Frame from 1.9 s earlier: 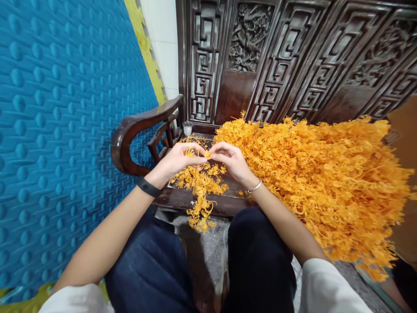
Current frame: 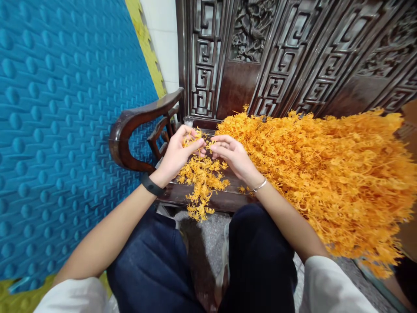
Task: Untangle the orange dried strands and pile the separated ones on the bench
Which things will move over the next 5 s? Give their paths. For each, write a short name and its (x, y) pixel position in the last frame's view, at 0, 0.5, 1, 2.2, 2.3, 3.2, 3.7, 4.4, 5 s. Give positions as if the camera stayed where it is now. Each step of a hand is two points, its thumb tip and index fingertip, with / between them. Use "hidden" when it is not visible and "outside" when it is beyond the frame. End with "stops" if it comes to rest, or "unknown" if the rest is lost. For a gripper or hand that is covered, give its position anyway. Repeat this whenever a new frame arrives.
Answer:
orange branched flower sprig: (201, 178) (195, 184) (196, 180) (182, 177) (185, 177) (187, 180) (188, 180) (188, 185) (193, 186)
left hand: (208, 141)/(196, 137) (213, 154)/(204, 144) (211, 147)/(204, 126) (204, 143)/(200, 145) (206, 141)/(203, 145) (213, 146)/(208, 152) (214, 148)/(209, 149) (213, 153)/(213, 152) (210, 154)/(210, 150)
right hand: (212, 148)/(212, 142) (210, 150)/(219, 150) (213, 148)/(221, 146) (224, 148)/(226, 148) (220, 152)/(223, 151) (213, 150)/(218, 149) (216, 149)/(222, 147) (214, 149)/(220, 150) (213, 147)/(216, 148)

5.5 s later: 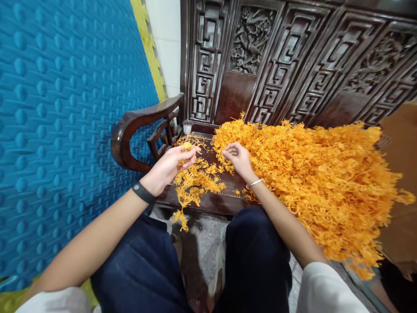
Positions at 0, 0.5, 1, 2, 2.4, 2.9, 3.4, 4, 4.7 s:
left hand: (199, 153)/(202, 153) (203, 159)/(211, 165) (201, 164)/(201, 171) (203, 152)/(201, 156) (202, 158)/(200, 163) (207, 150)/(205, 155) (209, 147)/(210, 149) (193, 145)/(197, 148) (194, 146)/(195, 147)
right hand: (223, 153)/(227, 152) (207, 158)/(209, 157) (199, 158)/(202, 155) (201, 148)/(205, 146) (200, 153)/(205, 153) (206, 141)/(209, 144) (211, 138)/(213, 140) (206, 146)/(209, 150) (214, 136)/(212, 143)

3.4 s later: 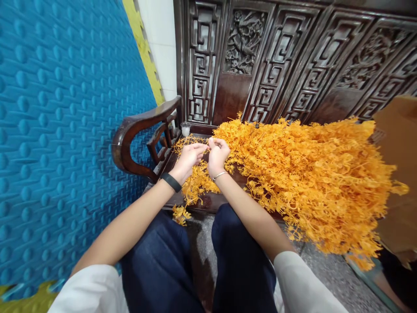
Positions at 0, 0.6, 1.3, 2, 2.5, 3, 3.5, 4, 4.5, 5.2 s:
orange branched flower sprig: (189, 187) (180, 186) (183, 184) (182, 183) (185, 179) (182, 178) (180, 184) (179, 180) stops
left hand: (207, 148)/(209, 150) (191, 146)/(196, 149) (192, 147)/(194, 148) (193, 149)/(180, 155) (184, 137)/(182, 141) (181, 133)/(177, 147) (201, 165)/(196, 167) (200, 155)/(197, 156) (200, 151)/(198, 153) (201, 151)/(198, 156)
right hand: (209, 139)/(211, 141) (204, 146)/(207, 150) (211, 136)/(210, 143) (183, 167)/(174, 165) (187, 154)/(188, 152) (196, 149)/(197, 141) (199, 155)/(198, 141) (197, 151)/(199, 142) (196, 147)/(200, 150) (196, 147)/(202, 150)

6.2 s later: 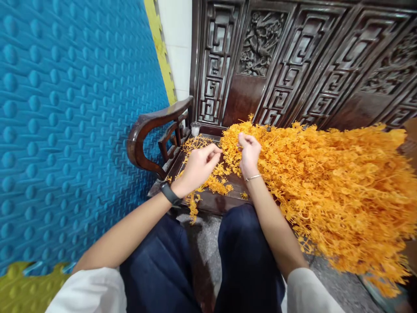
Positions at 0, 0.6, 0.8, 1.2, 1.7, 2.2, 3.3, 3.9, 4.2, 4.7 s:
orange branched flower sprig: (195, 187) (186, 172) (187, 172) (189, 173) (195, 171) (199, 171) (192, 175) (203, 171) (204, 170) (196, 179)
left hand: (219, 153)/(222, 156) (196, 143)/(198, 143) (196, 141)/(199, 142) (197, 139)/(197, 139) (193, 132)/(194, 135) (210, 145)/(205, 143) (215, 157)/(203, 171) (219, 151)/(209, 162) (224, 147)/(214, 159) (219, 153)/(208, 173)
right hand: (243, 125)/(243, 135) (215, 146)/(217, 147) (210, 155)/(214, 155) (206, 158)/(208, 154) (197, 160)/(197, 155) (202, 155)/(198, 154) (209, 147)/(218, 141) (217, 142)/(230, 141) (223, 138)/(237, 137) (225, 143)/(230, 142)

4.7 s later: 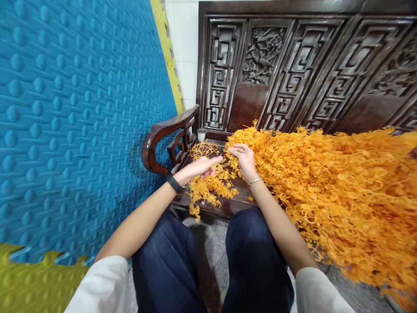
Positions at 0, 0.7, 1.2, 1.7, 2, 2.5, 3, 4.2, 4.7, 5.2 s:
orange branched flower sprig: (202, 183) (200, 162) (204, 160) (198, 166) (200, 168) (205, 164) (206, 160) (206, 160) (207, 161) (206, 155)
left hand: (223, 159)/(213, 177) (199, 144)/(202, 142) (205, 144)/(209, 143) (212, 147)/(207, 155) (214, 150)/(206, 159) (215, 152)/(206, 163) (213, 143)/(209, 157) (214, 147)/(213, 157) (214, 145)/(213, 156) (211, 140)/(209, 146)
right hand: (230, 149)/(235, 148) (214, 164)/(214, 160) (204, 156)/(208, 157) (211, 153)/(212, 153) (213, 152)/(215, 152) (216, 150)/(218, 153) (241, 143)/(243, 147) (217, 161)/(220, 160) (212, 165)/(210, 166) (225, 149)/(223, 150)

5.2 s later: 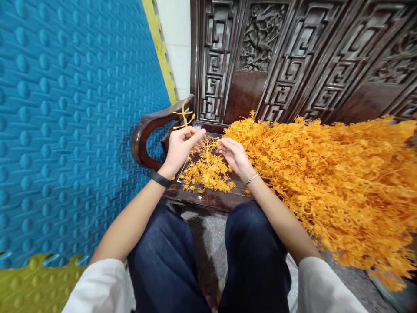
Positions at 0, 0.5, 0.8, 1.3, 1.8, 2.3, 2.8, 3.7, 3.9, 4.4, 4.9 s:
orange branched flower sprig: (201, 148) (202, 151) (205, 155) (210, 147) (192, 148) (192, 143) (196, 146) (176, 151) (186, 153) (187, 160) (202, 161)
left hand: (207, 131)/(204, 138) (199, 126)/(198, 151) (202, 129)/(195, 158) (198, 126)/(201, 122) (225, 161)/(225, 137) (216, 150)/(211, 154) (218, 149)/(213, 156) (199, 142)/(197, 147) (198, 142)/(195, 147) (190, 131)/(189, 138) (198, 139)/(195, 146)
right hand: (222, 141)/(220, 142) (222, 139)/(223, 144) (225, 137)/(226, 144) (222, 138)/(223, 143) (220, 142)/(220, 144) (221, 140)/(221, 145) (221, 140)/(225, 143) (207, 158)/(211, 158) (212, 166)/(216, 163) (216, 166)/(217, 163) (222, 137)/(212, 148)

